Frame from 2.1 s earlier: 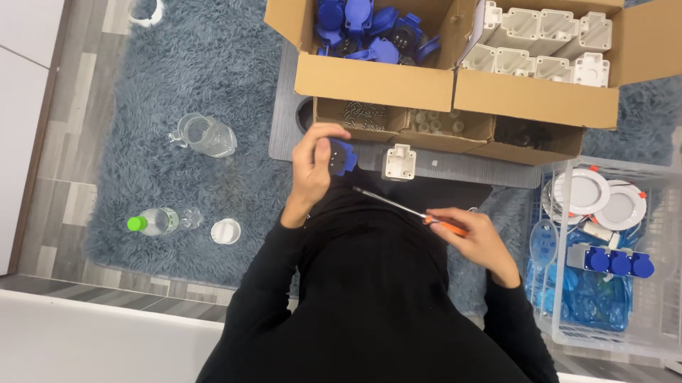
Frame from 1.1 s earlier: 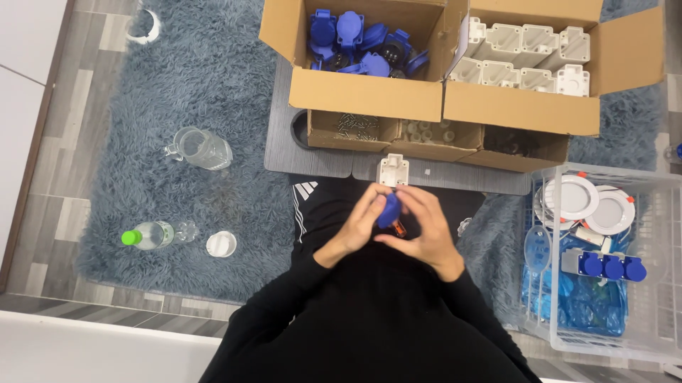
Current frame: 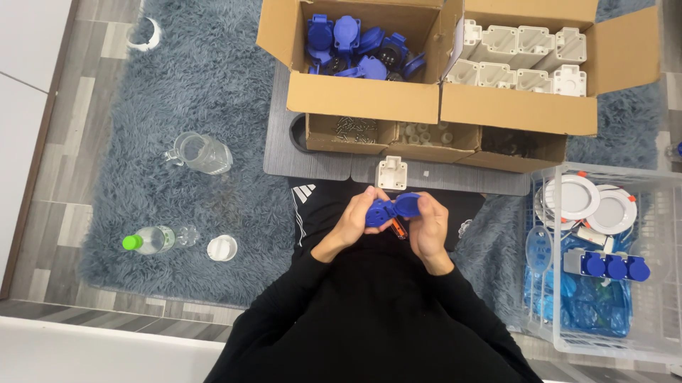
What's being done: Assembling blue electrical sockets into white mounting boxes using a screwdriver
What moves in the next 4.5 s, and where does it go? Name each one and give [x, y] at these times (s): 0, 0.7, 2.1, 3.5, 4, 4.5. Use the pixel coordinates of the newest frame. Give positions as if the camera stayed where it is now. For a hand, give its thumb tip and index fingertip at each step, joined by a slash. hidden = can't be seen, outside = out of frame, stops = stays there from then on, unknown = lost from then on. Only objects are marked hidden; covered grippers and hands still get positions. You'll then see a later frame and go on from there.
blue socket with flip lid: [386, 212] [393, 202] [393, 203] [395, 202] [397, 199] [386, 206]
left hand: [373, 188]/[392, 210] [393, 208]/[396, 185] [398, 216]/[400, 193] [399, 222]/[397, 182] [394, 214]/[402, 204] [391, 210]/[395, 188]
right hand: [423, 197]/[403, 198] [383, 227]/[407, 186] [407, 209]/[412, 186] [409, 208]/[412, 193] [412, 203]/[412, 186] [394, 221]/[406, 201]

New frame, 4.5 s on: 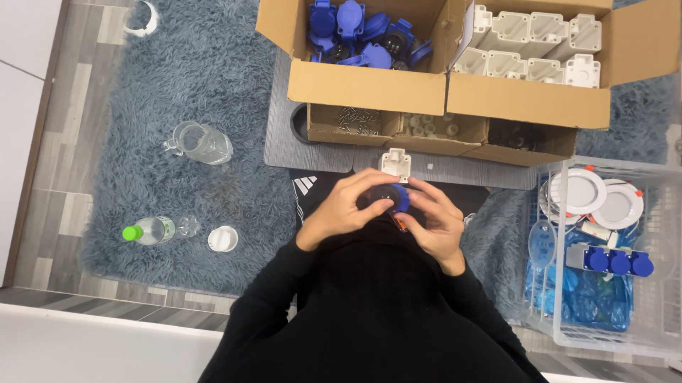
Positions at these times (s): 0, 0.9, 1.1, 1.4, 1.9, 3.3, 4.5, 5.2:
empty white mounting box: [395, 164] [395, 164] [395, 164] [397, 170] [407, 171] [405, 164] stops
left hand: [393, 202]/[397, 180] [379, 147]/[373, 128] [412, 188]/[384, 145] [406, 190]/[392, 153] [409, 190]/[401, 156] [403, 182]/[398, 154] stops
right hand: [396, 213]/[409, 194] [447, 178]/[450, 174] [449, 175]/[454, 169] [423, 181]/[431, 170] [437, 174]/[436, 174] [407, 175]/[404, 176] [404, 177]/[398, 177] [404, 175]/[398, 176]

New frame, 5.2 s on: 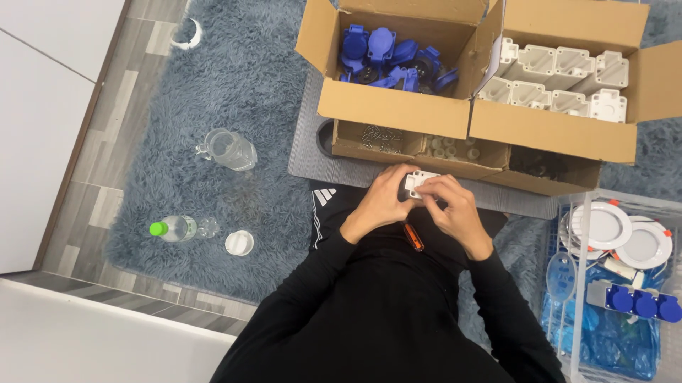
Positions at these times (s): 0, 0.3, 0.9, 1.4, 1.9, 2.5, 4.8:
empty white mounting box: [421, 184] [421, 184] [423, 184] [422, 189] [425, 202] [430, 191] [633, 51]
left hand: [420, 202]/[419, 171] [421, 201]/[420, 170] [421, 201]/[420, 171] [422, 206]/[421, 172] [422, 221]/[429, 187] [423, 213]/[428, 182] [424, 202]/[423, 186]
right hand: [422, 192]/[417, 192] [424, 193]/[418, 192] [423, 194]/[418, 193] [446, 184]/[447, 174] [449, 199]/[440, 181] [435, 213]/[446, 171] unknown

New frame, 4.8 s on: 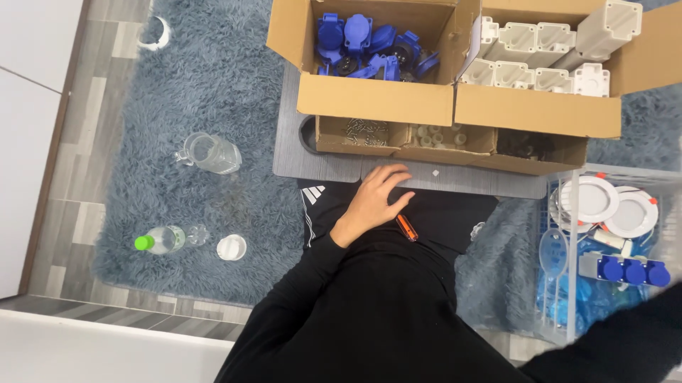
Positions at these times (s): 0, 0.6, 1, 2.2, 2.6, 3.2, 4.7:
assembled blue socket in white box: [601, 267] [601, 267] [603, 267] [639, 248] [479, 194] [394, 189] [399, 195]
left hand: [413, 194]/[411, 177] [410, 194]/[407, 181] [409, 195]/[406, 183] [408, 195]/[404, 184] [402, 193]/[407, 173] [390, 181]/[394, 171] [393, 189]/[405, 183]

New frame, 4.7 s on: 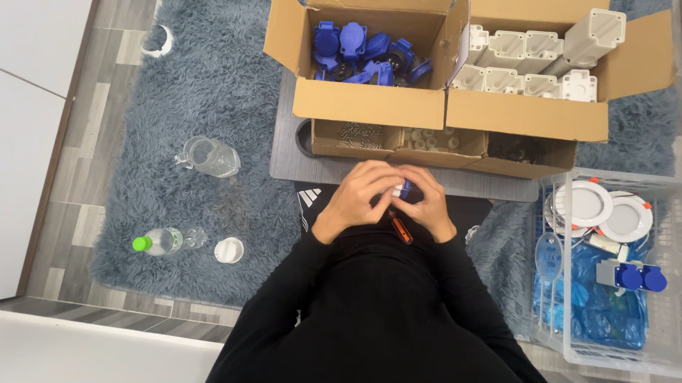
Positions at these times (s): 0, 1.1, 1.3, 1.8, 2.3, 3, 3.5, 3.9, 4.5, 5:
orange-handled screwdriver: [400, 227] [400, 227] [400, 227] [400, 227] [400, 227] [400, 227] [402, 227] [465, 210] [478, 203] [476, 204]
left hand: [393, 190]/[404, 184] [391, 188]/[402, 179] [390, 182]/[398, 178] [437, 158]/[432, 154] [427, 163]/[433, 156] [405, 195]/[406, 174] stops
right hand: [387, 197]/[397, 171] [388, 197]/[398, 172] [386, 198]/[396, 171] [389, 199]/[399, 175] [389, 198]/[400, 175] [406, 243]/[408, 222] [402, 238]/[398, 228] [477, 227]/[481, 218] [524, 211]/[522, 208] [520, 208]/[518, 205]

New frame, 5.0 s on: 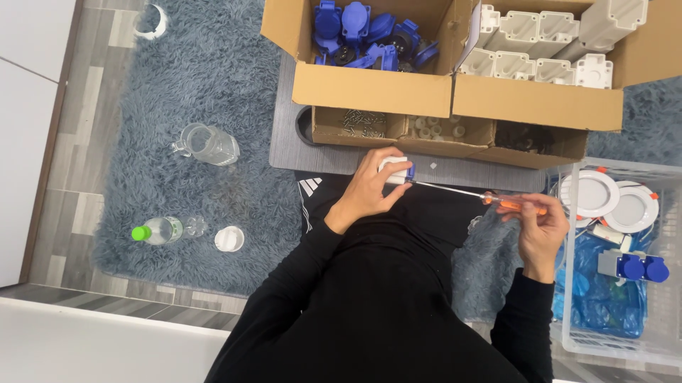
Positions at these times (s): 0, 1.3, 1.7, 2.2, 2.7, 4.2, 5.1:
right hand: [527, 201]/[525, 198] [501, 211]/[513, 193] [505, 200]/[510, 184] [506, 199]/[503, 191] [511, 195]/[502, 195] [514, 199]/[504, 192] [500, 211]/[509, 200]

